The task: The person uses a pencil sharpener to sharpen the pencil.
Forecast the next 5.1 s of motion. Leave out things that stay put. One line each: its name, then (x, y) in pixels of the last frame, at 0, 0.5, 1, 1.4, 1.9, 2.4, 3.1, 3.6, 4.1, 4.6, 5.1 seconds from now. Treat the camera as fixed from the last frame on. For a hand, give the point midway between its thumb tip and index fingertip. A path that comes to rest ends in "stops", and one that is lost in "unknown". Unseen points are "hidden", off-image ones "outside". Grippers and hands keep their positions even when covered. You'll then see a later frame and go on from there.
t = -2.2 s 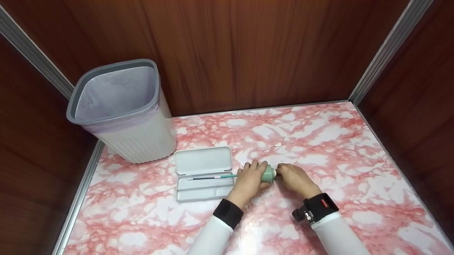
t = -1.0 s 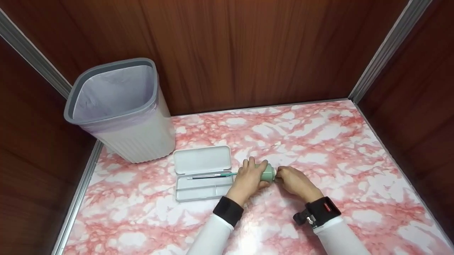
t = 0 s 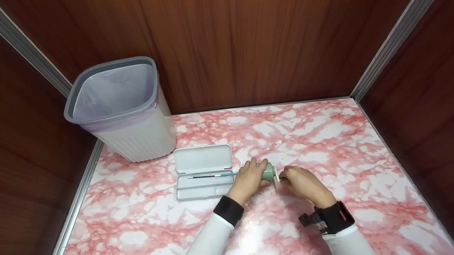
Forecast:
right hand: (287, 181) (283, 173) (280, 161) (280, 160) (279, 160) (280, 163) (281, 170) (282, 178) (282, 183) (285, 182) (283, 170)

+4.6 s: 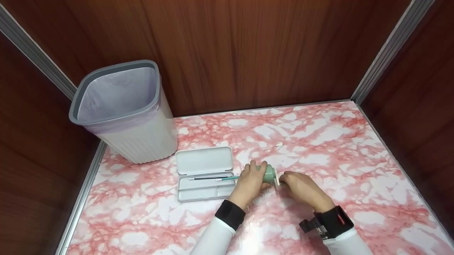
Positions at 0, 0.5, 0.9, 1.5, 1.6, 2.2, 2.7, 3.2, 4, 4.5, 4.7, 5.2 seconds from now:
right hand: (286, 183) (283, 172) (282, 164) (279, 160) (279, 162) (282, 172) (282, 179) (283, 183) (287, 184) (287, 181) (285, 176) (282, 166)

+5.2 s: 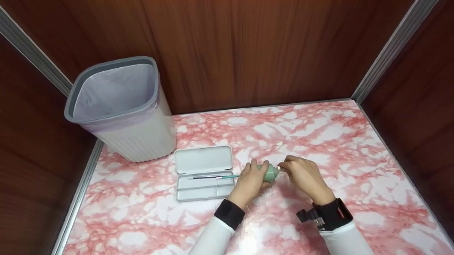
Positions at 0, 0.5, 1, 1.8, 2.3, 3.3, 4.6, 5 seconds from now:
right hand: (283, 166) (282, 161) (280, 163) (283, 175) (282, 183) (282, 160) (280, 177) (281, 177)

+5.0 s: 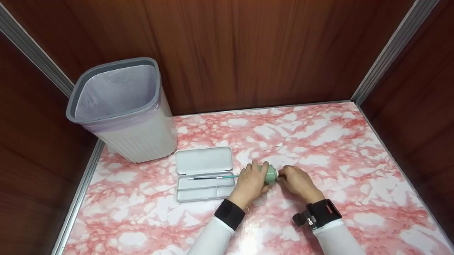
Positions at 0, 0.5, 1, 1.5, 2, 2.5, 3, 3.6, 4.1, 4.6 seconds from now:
left hand: (271, 172) (269, 171) (258, 172) (249, 173) (251, 175) (250, 174) (249, 174) (247, 175) (246, 176) (244, 177)
right hand: (281, 178) (281, 177) (268, 171) (255, 172) stops

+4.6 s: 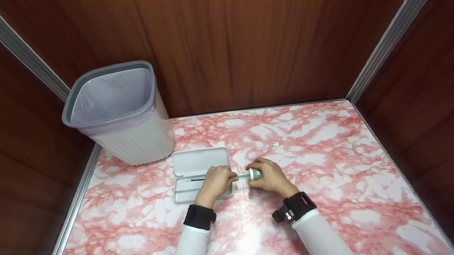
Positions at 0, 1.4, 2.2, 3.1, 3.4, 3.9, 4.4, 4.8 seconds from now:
teal pencil: (235, 176) (205, 180) (205, 186) (200, 187) stops
dark purple pencil: (205, 179) (205, 179) (205, 179) (208, 180) (215, 174) (229, 178) (231, 177) (234, 176)
left hand: (241, 177) (210, 179) (208, 178) (207, 179) (215, 175) (227, 177) (230, 176) (233, 176)

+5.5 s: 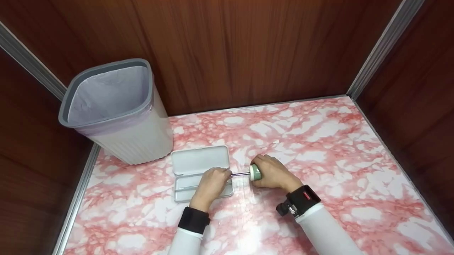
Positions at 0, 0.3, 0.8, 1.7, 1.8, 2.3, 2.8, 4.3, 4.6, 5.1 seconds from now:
dark purple pencil: (237, 174) (237, 174) (239, 174) (241, 174) (241, 174) (241, 174) (240, 175) (228, 178) stops
left hand: (234, 175) (235, 175) (239, 174) (240, 175) (240, 175) (238, 176) (241, 175) (265, 173) stops
right hand: (256, 174) (257, 174) (257, 174) (260, 176) (260, 176) (259, 176) (259, 177) (273, 168) stops

